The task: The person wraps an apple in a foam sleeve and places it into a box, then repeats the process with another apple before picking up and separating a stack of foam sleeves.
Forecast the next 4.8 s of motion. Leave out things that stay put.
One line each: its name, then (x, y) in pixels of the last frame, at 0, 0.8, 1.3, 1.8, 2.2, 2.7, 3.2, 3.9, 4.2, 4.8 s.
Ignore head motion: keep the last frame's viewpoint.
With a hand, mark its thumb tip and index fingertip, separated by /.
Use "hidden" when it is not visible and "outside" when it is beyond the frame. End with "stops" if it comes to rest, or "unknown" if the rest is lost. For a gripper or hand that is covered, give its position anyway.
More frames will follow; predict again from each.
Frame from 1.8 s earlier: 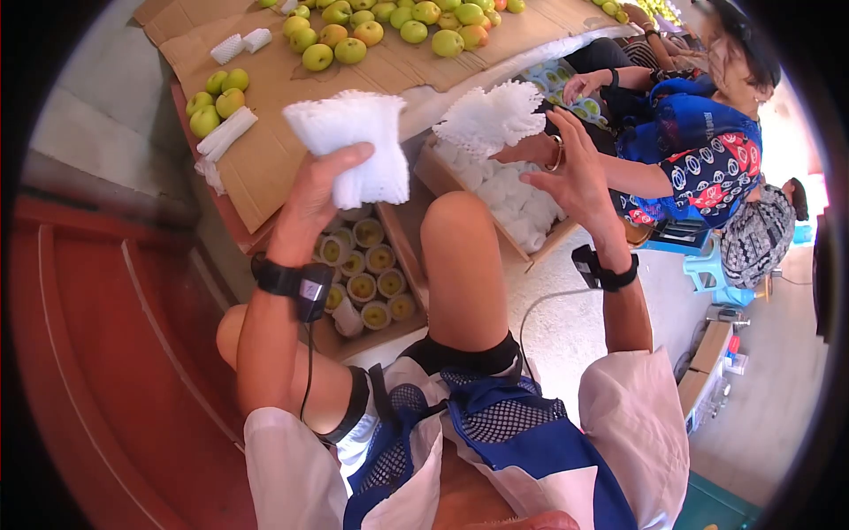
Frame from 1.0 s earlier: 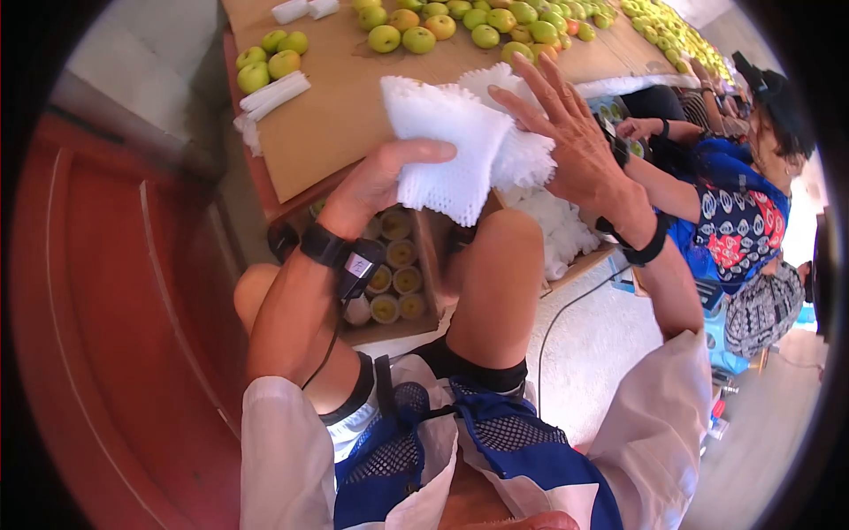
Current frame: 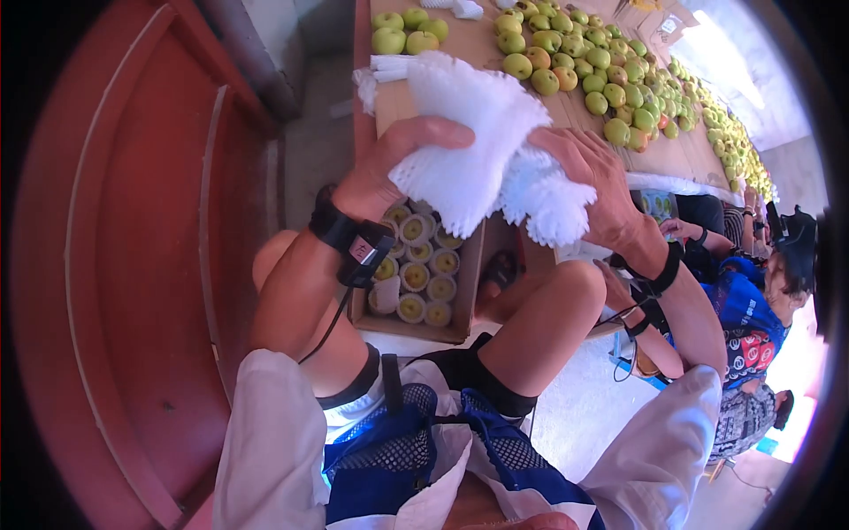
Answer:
stack of white foam sleeves: (464, 136) (386, 74) (413, 94) (500, 121) (503, 149) (508, 150) (484, 128) (523, 162) (496, 101) (376, 27)
bunch of white foam sleeves: (547, 196) (522, 89) (577, 130) (584, 145) (572, 164) (592, 174) (587, 196) (581, 206) (580, 153) outside
left hand: (455, 128)/(468, 78) (375, 54)/(429, 29) (421, 59)/(452, 28) (536, 151)/(529, 96) (543, 194)/(532, 133) (544, 180)/(533, 128) (511, 157)/(496, 115) (567, 155)/(557, 110) (529, 93)/(525, 71) (391, 11)/(391, 5)
right hand: (542, 204)/(534, 134) (508, 94)/(505, 59) (579, 109)/(570, 79) (555, 139)/(556, 102) (539, 163)/(543, 129) (581, 164)/(555, 130) (569, 201)/(560, 151) (579, 151)/(583, 108) (580, 108)/(555, 78) outside

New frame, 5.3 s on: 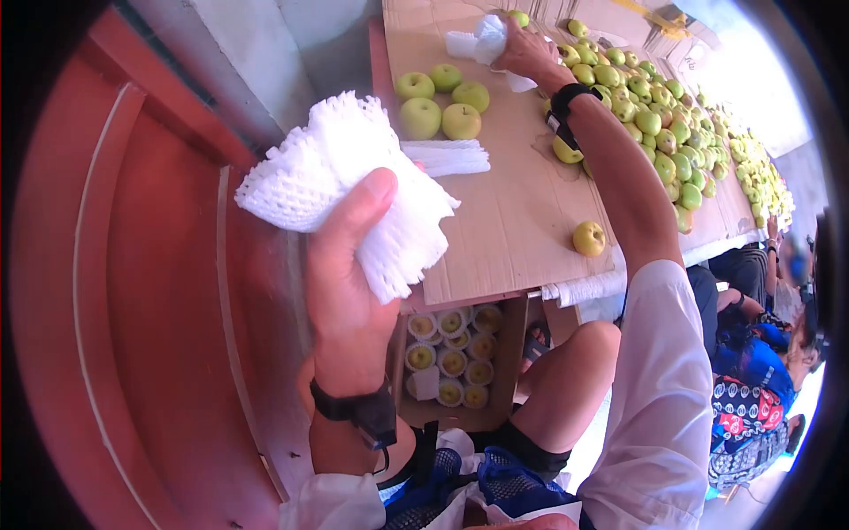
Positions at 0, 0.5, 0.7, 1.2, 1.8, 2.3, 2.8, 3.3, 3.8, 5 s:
stack of white foam sleeves: (348, 185) (346, 149) (347, 148) (345, 142) (483, 145) (512, 97) (505, 111) (516, 115) (518, 117) (531, 119)
bunch of white foam sleeves: (499, 48) (499, 69) (492, 74) (503, 64) stops
left hand: (375, 182)/(377, 142) (367, 139)/(370, 114) (368, 137)/(371, 112) (376, 136)/(375, 102) (526, 198)/(496, 125) (470, 153)/(429, 116) (443, 140)/(416, 113) (442, 144)/(421, 118) (439, 134)/(424, 114) (514, 191)/(507, 168)
right hand: (500, 69)/(505, 20) (498, 76)/(482, 54) (495, 82)/(480, 63) (523, 55)/(519, 32) (466, 181)/(456, 136) (519, 118)/(525, 73) (531, 125)/(512, 85) (553, 130)/(527, 85) (540, 116)/(541, 96) (564, 191)/(559, 183)

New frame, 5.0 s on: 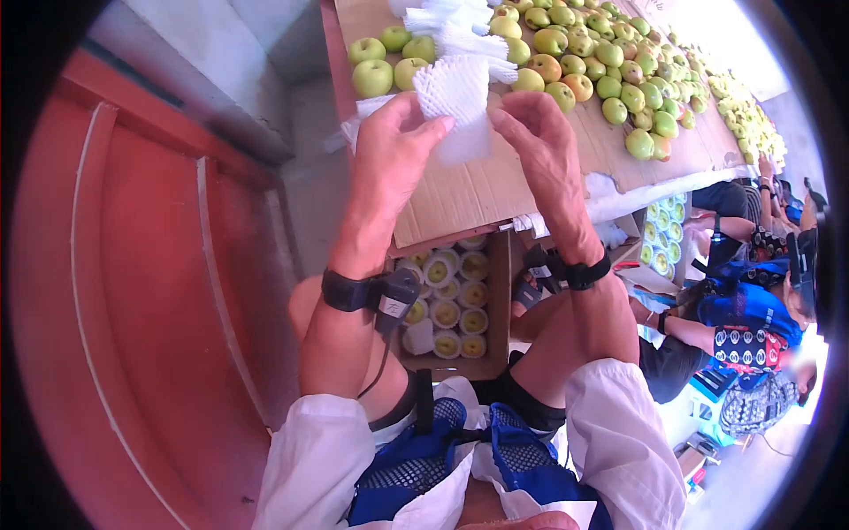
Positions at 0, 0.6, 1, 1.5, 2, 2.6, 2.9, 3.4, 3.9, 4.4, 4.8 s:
single white foam net sleeve: (455, 106) (517, 140) (537, 123) (498, 128) (493, 134) (493, 131) (501, 130) (506, 130) (512, 138) (479, 109) (503, 137)
left hand: (449, 118)/(443, 101) (486, 139)/(506, 118) (530, 165)/(522, 106) (479, 135)/(488, 108) (481, 131)/(484, 117) (469, 109)/(490, 111) (484, 137)/(489, 115) (472, 119)/(484, 113) (485, 123)/(500, 116) (448, 108)/(455, 99) (475, 121)/(487, 111)
right hand: (497, 109)/(495, 106) (543, 137)/(519, 131) (536, 139)/(533, 115) (508, 143)/(505, 121) (503, 137)/(498, 121) (527, 121)/(502, 128) (539, 113)/(509, 111) (547, 114)/(516, 106) (547, 125)/(523, 120) (602, 115)/(585, 112) (543, 130)/(513, 129)

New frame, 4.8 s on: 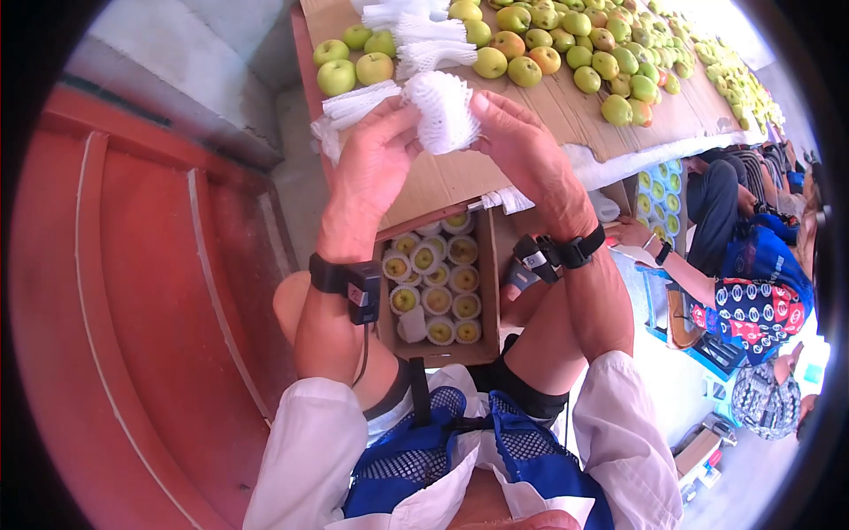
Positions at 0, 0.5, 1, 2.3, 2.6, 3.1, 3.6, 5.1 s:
single white foam net sleeve: (442, 113) (448, 107) (431, 115) (526, 98) (528, 120) (528, 133) (521, 145) (443, 162)
yellow apple: (528, 141) (528, 141) (528, 141) (528, 141) (528, 141) (528, 141) (527, 139) (444, 165)
left hand: (408, 102)/(424, 90) (421, 110)/(424, 91) (420, 117)/(421, 96) (487, 93)/(505, 84) (501, 108)/(512, 105) (507, 116)/(510, 120) (503, 124)/(502, 128) (414, 152)/(419, 152)
right hand: (480, 99)/(454, 104) (474, 106)/(461, 108) (461, 113)/(448, 109) (568, 85)/(534, 77) (559, 91)/(535, 96) (548, 115)/(539, 122) (541, 123)/(535, 131) (463, 131)/(460, 135)

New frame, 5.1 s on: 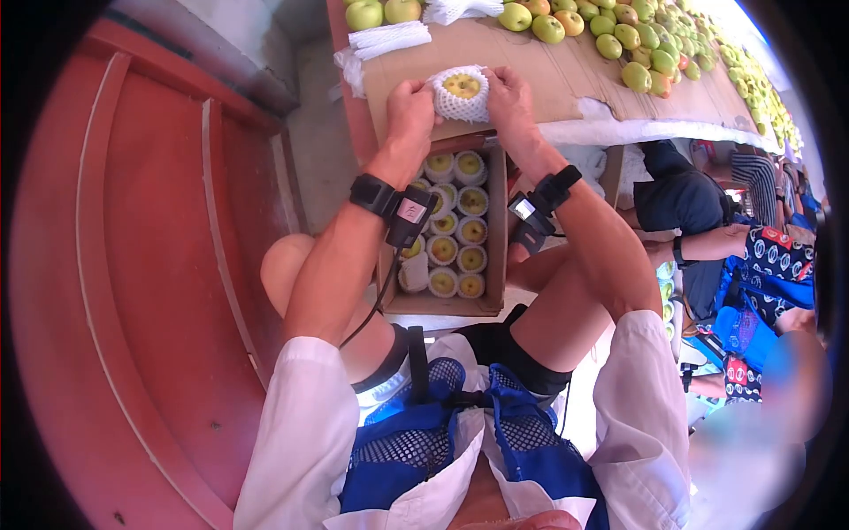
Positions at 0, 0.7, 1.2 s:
right hand: (483, 70)/(480, 75) (483, 56)/(477, 58) (492, 48)/(484, 51)

